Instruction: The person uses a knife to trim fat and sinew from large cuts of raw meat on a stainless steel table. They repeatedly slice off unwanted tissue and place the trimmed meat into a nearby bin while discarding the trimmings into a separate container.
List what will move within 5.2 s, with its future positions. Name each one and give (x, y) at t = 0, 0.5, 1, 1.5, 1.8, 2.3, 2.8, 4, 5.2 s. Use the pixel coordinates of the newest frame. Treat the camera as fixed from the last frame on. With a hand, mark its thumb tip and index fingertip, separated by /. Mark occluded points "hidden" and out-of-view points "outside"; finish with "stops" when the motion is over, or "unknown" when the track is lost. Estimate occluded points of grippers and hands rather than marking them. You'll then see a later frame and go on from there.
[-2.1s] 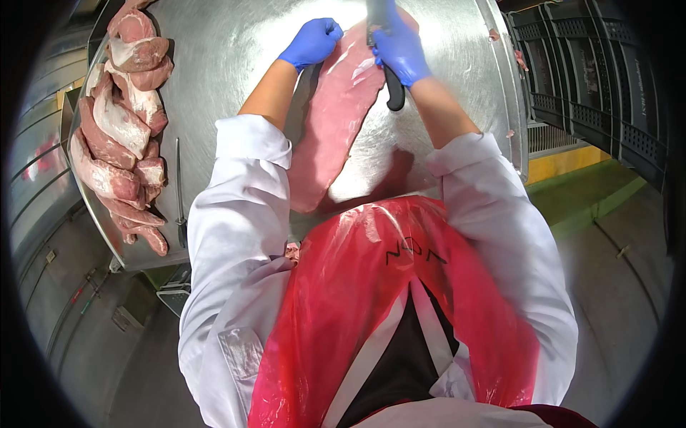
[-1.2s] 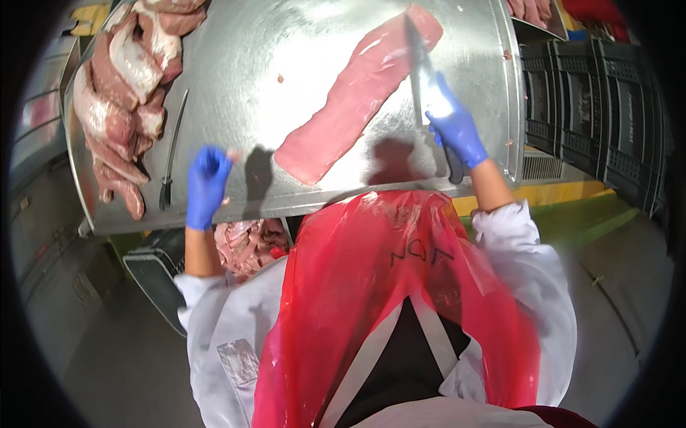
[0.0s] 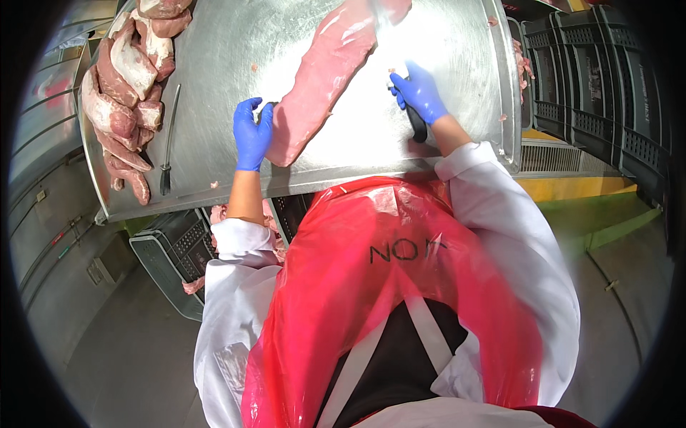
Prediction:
large black-handled knife: (399, 70) (407, 149) (394, 59) (371, 77) (368, 103) (389, 87) (353, 87) (497, 167) (424, 67)
lean pink pork loin: (327, 73) (327, 72) (340, 55) (328, 67) (323, 70) (319, 80) (325, 80) (372, 37) hidden
small sinew scrap: hidden hidden hidden hidden (319, 20) (226, 202) hidden hidden hidden
left hand: (269, 106)/(259, 102) (278, 62)/(270, 55) (354, 14)/(347, 17) (337, 8)/(332, 8) (311, 9)/(311, 11) (215, 210)/(212, 213) (322, 107)/(304, 81) (374, 57)/(348, 20) (166, 45)/(146, 39)
right hand: (391, 75)/(400, 48) (410, 152)/(416, 115) (382, 58)/(394, 31) (362, 84)/(370, 53) (367, 121)/(369, 86) (394, 103)/(391, 62) (375, 103)/(358, 70) (489, 184)/(510, 157) (422, 82)/(437, 55)

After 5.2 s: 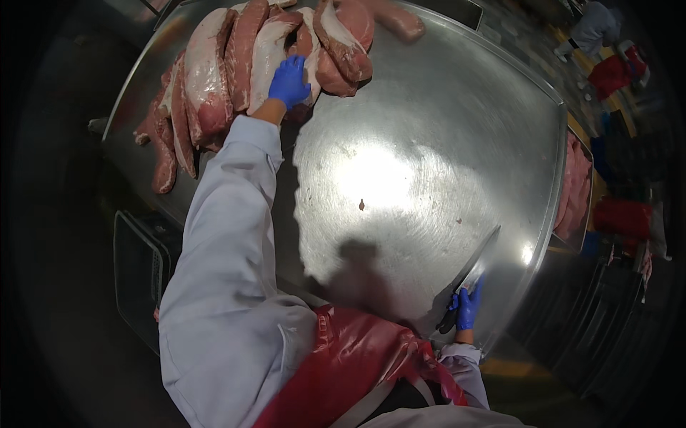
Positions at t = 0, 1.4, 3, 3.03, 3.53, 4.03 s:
large black-handled knife: (469, 278) (475, 274) (460, 213) (463, 206) (429, 272) (448, 209)
fat-capped pork loin: (343, 43) (446, 202) (427, 228) (427, 229) (402, 200) (427, 215)
left hand: (310, 83)/(303, 56) (466, 211)/(476, 180) (454, 189)/(465, 163) (455, 189)/(465, 163) (441, 143)/(447, 118) (439, 195)/(446, 168)
right hand: (463, 288)/(482, 273) (466, 278)/(481, 271) (465, 207)/(475, 186) (464, 204)/(474, 183) (430, 277)/(448, 255) (452, 201)/(465, 179)

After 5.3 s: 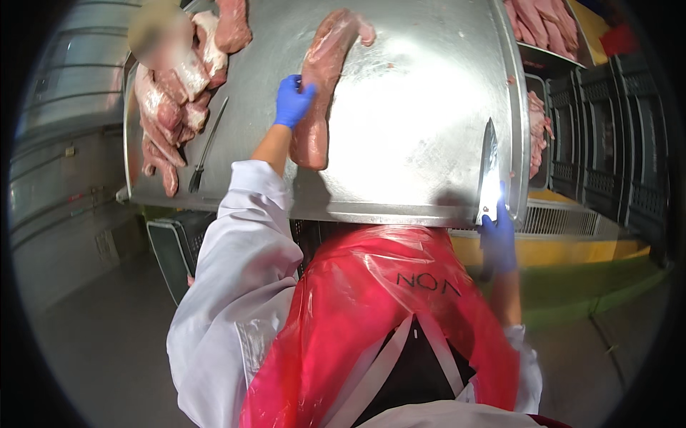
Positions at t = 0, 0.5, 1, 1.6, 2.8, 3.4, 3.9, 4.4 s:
large black-handled knife: (489, 193) (365, 68) (319, 149) (365, 136) (454, 125) (436, 136) (436, 151) (464, 138)
fat-capped pork loin: (319, 88) (310, 92) (303, 93) (303, 93) (303, 93) (303, 93) (303, 93) (324, 81)
thick reddish meat strip: hidden (289, 88) (270, 109) (314, 56) hidden hidden hidden hidden
left hand: (305, 87)/(298, 84) (292, 76)/(287, 83) (259, 82)/(259, 77) (292, 0)/(293, 1) (244, 260)/(237, 260) (214, 271)/(215, 277) (249, 255)/(245, 256) (343, 84)/(322, 62)
right hand: (486, 218)/(502, 182) (360, 77)/(366, 48) (319, 154)/(309, 130) (372, 152)/(371, 122) (460, 143)/(461, 106) (441, 157)/(450, 118) (439, 173)/(450, 135) (460, 157)/(475, 122)

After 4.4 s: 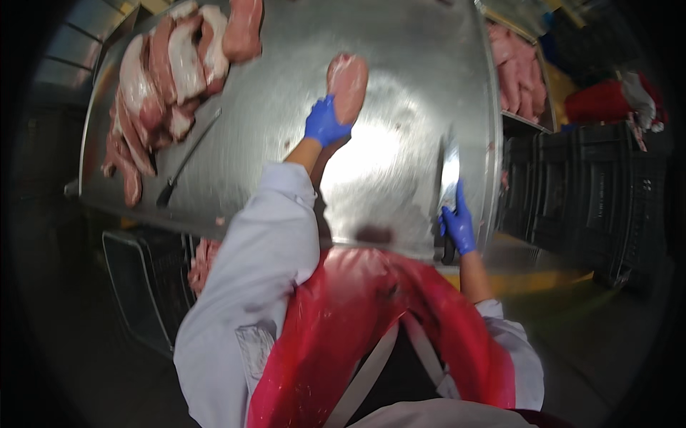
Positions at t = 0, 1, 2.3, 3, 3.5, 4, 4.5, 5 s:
large black-handled knife: (449, 193) (431, 197) (391, 131) (417, 207) (452, 199) (473, 227) (471, 194) (420, 135)
fat-capped pork loin: (337, 120) (353, 169) (355, 168) (352, 176) (352, 165) (356, 139) (347, 137) (346, 140)
flat sinewy meat trimming: hidden hidden (386, 108) (215, 248) hidden hidden hidden hidden
left hand: (348, 125)/(332, 98) (340, 106)/(327, 102) (396, 92)/(392, 94) (181, 262)/(181, 256) (332, 195)/(312, 172) (350, 170)/(346, 150) (397, 119)/(390, 112) (389, 114)/(381, 108)
right hand: (444, 208)/(460, 180) (434, 212)/(435, 174) (390, 139)/(381, 124) (432, 220)/(414, 190) (455, 217)/(457, 186) (469, 246)/(480, 218) (465, 212)/(474, 187) (420, 143)/(424, 118)

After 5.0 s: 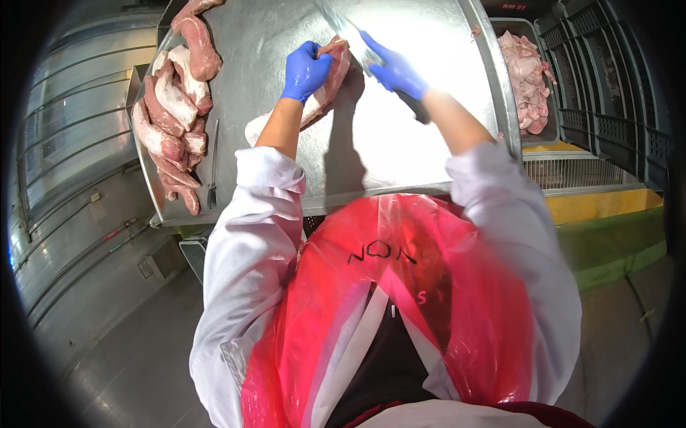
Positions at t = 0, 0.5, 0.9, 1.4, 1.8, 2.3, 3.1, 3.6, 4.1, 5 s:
large black-handled knife: (370, 59) (383, 94) (374, 105) (356, 97) (338, 132) (306, 138) (286, 154) (253, 201) (442, 188) (384, 152)
fat-capped pork loin: (309, 98) (305, 101) (308, 102) (317, 100) (325, 101) (327, 92) (311, 99) (309, 90) stops
long strip of fat: hidden hidden hidden (294, 103) (302, 109) (283, 114) (239, 143) (189, 125) (368, 122) (377, 128)
left hand: (326, 56)/(322, 53) (315, 50)/(312, 46) (314, 45)/(310, 41) (332, 39)/(330, 40) (337, 49)/(330, 50) (321, 78)/(304, 79) (203, 150)/(190, 155) (81, 115)/(83, 128) (325, 172)/(308, 153) (325, 150)/(319, 152)
right hand: (372, 68)/(368, 38) (382, 97)/(363, 65) (367, 102)/(350, 72) (355, 104)/(353, 102) (331, 133)/(332, 100) (301, 145)/(305, 115) (277, 154)/(282, 131) (262, 194)/(254, 166) (457, 206)/(439, 170) (413, 163)/(384, 140)

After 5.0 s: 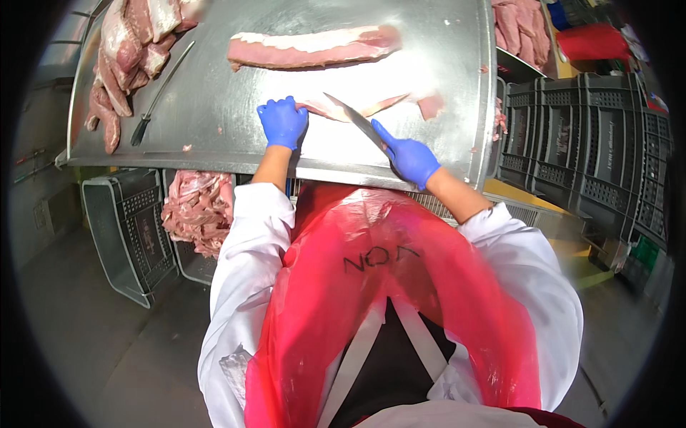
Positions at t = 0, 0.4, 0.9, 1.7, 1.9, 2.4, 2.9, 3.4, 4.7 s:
large black-handled knife: (370, 131) (393, 150) (404, 86) (579, 100) (545, 92) (447, 90) (395, 45) (380, 97) (309, 117)
fat-capped pork loin: (315, 49) (315, 49) (315, 49) (313, 46) (316, 50) (314, 66) (317, 63) (328, 64) (322, 57)
long strip of fat: (364, 109) (255, 89) hidden hidden hidden hidden hidden hidden hidden
fatty end piece of trimming: hidden (408, 103) (374, 100) (569, 98) hidden hidden hidden hidden hidden
left hand: (303, 110)/(294, 111) (250, 103)/(244, 108) (187, 203)/(180, 204) (284, 60)/(272, 35) (304, 64)/(288, 42) (396, 47)/(379, 39) (373, 36)/(364, 36) (380, 33)/(373, 33) outside
right hand: (393, 150)/(376, 119) (410, 165)/(398, 134) (402, 89)/(417, 63) (585, 82)/(598, 69) (536, 102)/(555, 90) (441, 84)/(464, 80) (390, 51)/(406, 31) (378, 82)/(387, 58) (310, 95)/(324, 64)

